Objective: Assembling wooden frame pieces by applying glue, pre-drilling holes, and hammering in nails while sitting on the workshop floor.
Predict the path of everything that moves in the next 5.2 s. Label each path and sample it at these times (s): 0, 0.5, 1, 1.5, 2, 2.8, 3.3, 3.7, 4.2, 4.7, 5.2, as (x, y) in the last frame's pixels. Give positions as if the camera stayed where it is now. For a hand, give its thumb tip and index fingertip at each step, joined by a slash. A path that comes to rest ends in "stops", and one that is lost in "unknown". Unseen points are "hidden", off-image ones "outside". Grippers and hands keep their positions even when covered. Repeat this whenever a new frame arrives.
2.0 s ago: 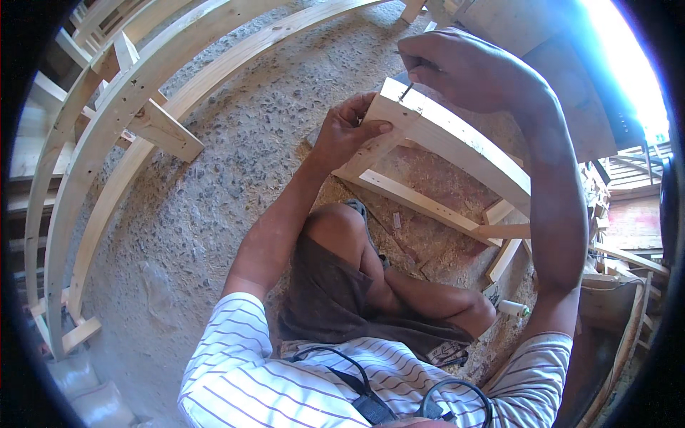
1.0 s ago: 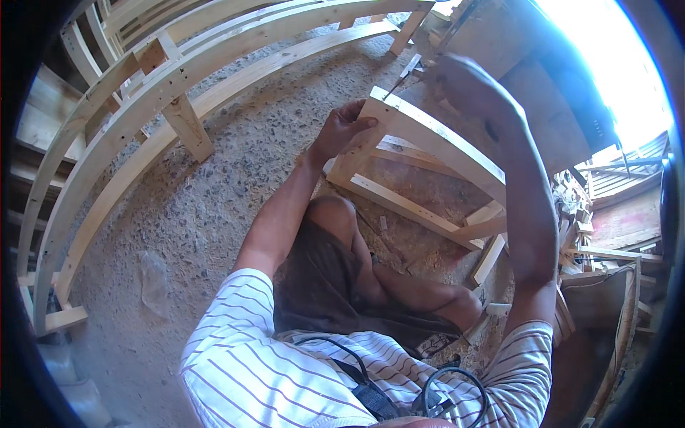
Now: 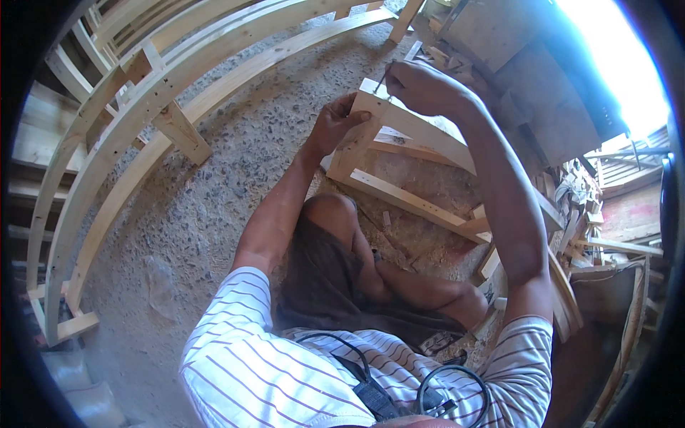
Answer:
curved wooden frame: (433, 139) (451, 145) (452, 147) (447, 146) (438, 145) (440, 142) stops
claw hammer: hidden hidden (441, 365) (486, 365) (545, 108) (603, 166) (605, 168) (588, 135) (499, 97) (416, 120) (561, 124)
left hand: (368, 117)/(371, 102) (365, 116)/(368, 99) (360, 114)/(363, 99) (359, 119)/(362, 104) (362, 127)/(366, 109) (365, 128)/(369, 109) (366, 126)/(369, 107) (367, 125)/(371, 107) (367, 124)/(372, 106) (366, 124)/(371, 104) (381, 131)/(378, 107)
right hand: (391, 84)/(400, 83) (511, 253)/(529, 240) (425, 365)/(433, 368) (460, 365)/(472, 365) (521, 145)/(539, 106) (503, 165)/(506, 140) (537, 155)/(531, 144) (541, 127)/(533, 105) (489, 137)/(491, 104) (438, 165)/(440, 133) (547, 176)/(562, 143)

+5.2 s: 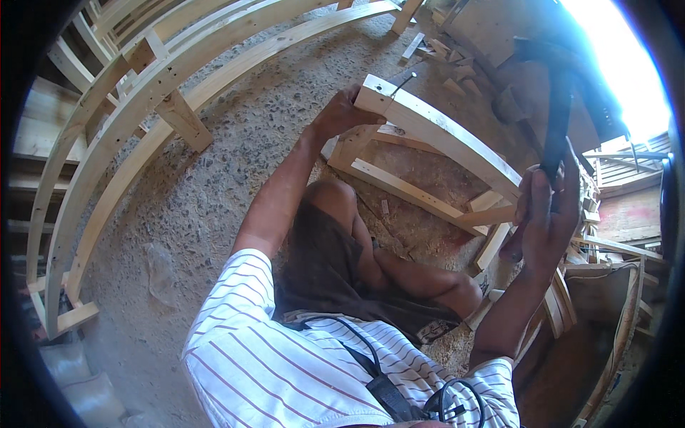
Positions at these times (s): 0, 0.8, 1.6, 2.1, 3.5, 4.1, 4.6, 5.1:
curved wooden frame: (444, 136) (446, 136) (444, 137) (446, 136) (457, 158) (517, 185) (467, 153) (479, 148)
claw hammer: (557, 123) (620, 156) (562, 128) (608, 134) (395, 265) stops
left hand: (382, 122)/(380, 97) (381, 122)/(380, 99) (381, 122)/(380, 99) (381, 124)/(382, 103) (360, 129)/(353, 107) (417, 210)/(431, 182) (389, 128)/(410, 93) (397, 111)/(406, 86)
right hand: (542, 171)/(559, 141) (580, 142)/(571, 119) (546, 138)/(544, 123) (548, 129)/(537, 116) (526, 179)/(509, 173) (541, 127)/(533, 124) (483, 174)/(476, 151) (499, 156)/(507, 134)

